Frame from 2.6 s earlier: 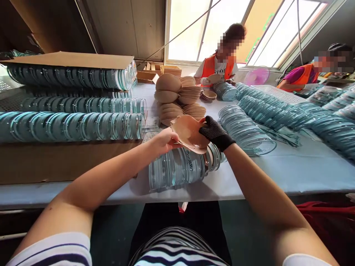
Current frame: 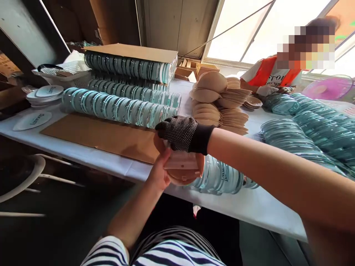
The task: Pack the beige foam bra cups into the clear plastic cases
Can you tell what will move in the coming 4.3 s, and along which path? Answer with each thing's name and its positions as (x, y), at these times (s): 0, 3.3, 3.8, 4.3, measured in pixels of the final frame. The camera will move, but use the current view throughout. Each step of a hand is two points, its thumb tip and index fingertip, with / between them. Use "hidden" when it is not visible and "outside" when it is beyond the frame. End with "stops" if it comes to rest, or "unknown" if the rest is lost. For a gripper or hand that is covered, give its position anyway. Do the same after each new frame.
row of clear plastic cases: (221, 174) (229, 172) (227, 173) (230, 175)
left hand: (172, 147)/(178, 148) (231, 177)/(238, 175) (229, 176)/(229, 172) (231, 177)/(230, 171)

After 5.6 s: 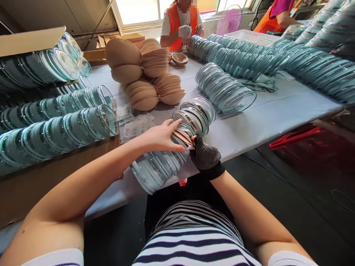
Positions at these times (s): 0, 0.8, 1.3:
left hand: (184, 149)/(181, 119) (185, 147)/(183, 139) (188, 143)/(183, 146)
right hand: (193, 147)/(193, 140) (193, 152)/(192, 153) (191, 158)/(186, 158)

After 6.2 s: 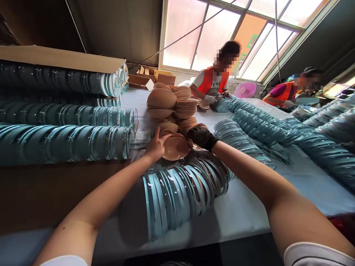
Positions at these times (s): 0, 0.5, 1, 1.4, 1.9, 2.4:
beige foam bra cup pair: (179, 146) (181, 148) (194, 224) outside (194, 250) outside
left hand: (161, 147)/(170, 135) (172, 145)/(177, 130) (196, 191)/(197, 201) (187, 237)/(184, 240) (180, 222)/(189, 231) outside

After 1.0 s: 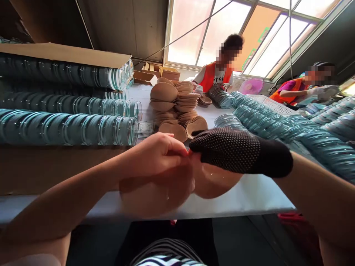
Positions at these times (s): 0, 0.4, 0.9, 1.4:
beige foam bra cup pair: (183, 181) (182, 227) (183, 204) (175, 262)
left hand: (187, 158)/(187, 166) (178, 193)/(176, 198) (173, 184)/(180, 191) (179, 214)/(170, 219)

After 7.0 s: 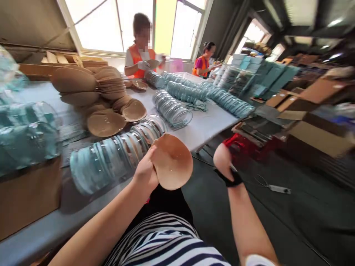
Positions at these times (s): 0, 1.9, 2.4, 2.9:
beige foam bra cup pair: (172, 162) (29, 208) (15, 200) (46, 182)
small white printed packet: hidden (53, 153) (52, 183) (84, 171)
left hand: (158, 147)/(162, 142) outside/(7, 207) outside (22, 185)/outside

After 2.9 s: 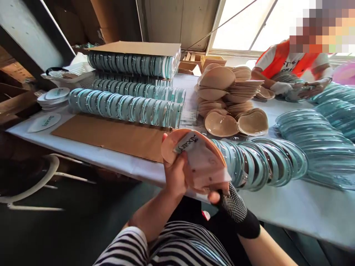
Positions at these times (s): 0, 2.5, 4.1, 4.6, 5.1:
beige foam bra cup pair: (194, 159) (268, 171) hidden (256, 197) (273, 190)
small white printed packet: (203, 162) (248, 184) hidden (236, 203) (254, 197)
row of clear plastic cases: (258, 164) (281, 169) (261, 164) (260, 167) (265, 170)
left hand: (185, 151)/(167, 137) (251, 194)/(260, 169) (233, 168)/(237, 168) (245, 172)/(235, 166) (247, 175)/(240, 165)
right hand: (213, 187)/(206, 158) (270, 179)/(255, 168) unknown

